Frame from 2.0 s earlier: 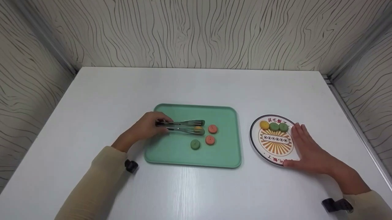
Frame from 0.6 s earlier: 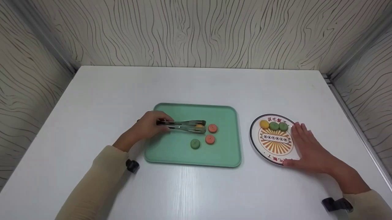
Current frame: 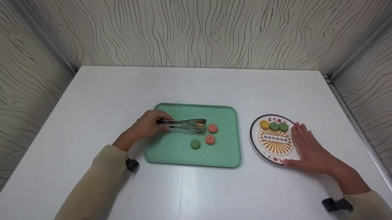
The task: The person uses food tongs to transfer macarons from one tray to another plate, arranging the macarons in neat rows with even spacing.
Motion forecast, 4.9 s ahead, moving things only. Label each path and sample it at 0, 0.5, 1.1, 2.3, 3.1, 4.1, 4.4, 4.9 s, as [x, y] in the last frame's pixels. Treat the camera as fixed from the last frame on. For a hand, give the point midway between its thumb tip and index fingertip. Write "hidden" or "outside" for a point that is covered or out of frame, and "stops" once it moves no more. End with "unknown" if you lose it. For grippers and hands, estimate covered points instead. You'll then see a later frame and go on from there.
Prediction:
metal food tongs: [182, 125] [185, 122] [189, 117] [218, 118] [238, 120] [258, 125] [265, 128] [268, 132]
yellow macaron: [200, 126] [203, 123] [207, 119] [237, 120] [257, 122] [276, 126] [281, 129] [285, 133]
left hand: [177, 131] [179, 128] [183, 123] [211, 122] [229, 124] [251, 130] [256, 132] [261, 136]

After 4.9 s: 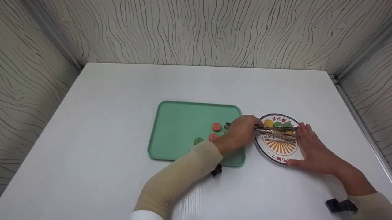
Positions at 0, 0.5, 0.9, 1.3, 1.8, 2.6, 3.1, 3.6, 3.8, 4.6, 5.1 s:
metal food tongs: [272, 131] [272, 132] [272, 131] [273, 132] [278, 129] [275, 121] [265, 116] [255, 118] [248, 119] [232, 126] [223, 124]
left hand: [265, 135] [265, 135] [265, 135] [266, 135] [271, 133] [266, 126] [257, 122] [247, 124] [242, 125] [227, 131] [218, 131]

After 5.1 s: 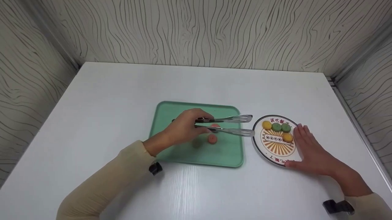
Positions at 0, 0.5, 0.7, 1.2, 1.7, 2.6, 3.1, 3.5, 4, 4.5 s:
metal food tongs: [221, 125] [211, 128] [209, 130] [199, 133] [189, 136] [178, 136] stops
left hand: [217, 132] [207, 134] [205, 137] [195, 140] [186, 142] [175, 142] stops

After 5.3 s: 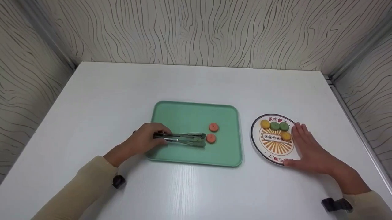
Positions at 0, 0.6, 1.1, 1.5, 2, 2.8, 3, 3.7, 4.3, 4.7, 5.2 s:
metal food tongs: [178, 138] [177, 137] [179, 135] [181, 130] [190, 129] [203, 123] [208, 122] [223, 119] [239, 121] [244, 122] [253, 126]
green macaron: [197, 141] [197, 139] [199, 137] [201, 133] [210, 131] [224, 124] [228, 122] [244, 121] [259, 123] [264, 124] [271, 128]
left hand: [174, 144] [173, 143] [175, 141] [176, 137] [185, 134] [198, 129] [203, 127] [217, 125] [232, 126] [238, 128] [245, 131]

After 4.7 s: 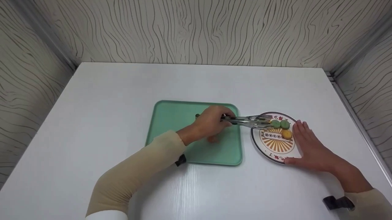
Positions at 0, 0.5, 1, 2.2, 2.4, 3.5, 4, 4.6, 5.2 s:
metal food tongs: [244, 121] [253, 124] [258, 127] [264, 129] [264, 129] [264, 129] [264, 128] [264, 124] [253, 125]
green macaron: [264, 123] [272, 126] [276, 129] [278, 131] stops
left hand: [238, 127] [245, 129] [250, 132] [255, 133] [254, 133] [255, 132] [256, 131] [257, 129] [247, 131]

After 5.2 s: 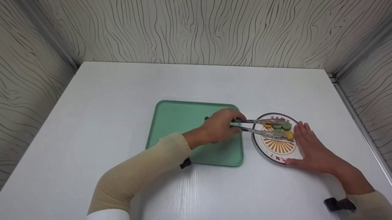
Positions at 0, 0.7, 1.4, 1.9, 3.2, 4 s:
metal food tongs: [254, 126] [239, 126] [220, 132] [205, 133] [194, 133] [194, 132]
left hand: [249, 132] [233, 132] [220, 140] [201, 138] [191, 140] [192, 139]

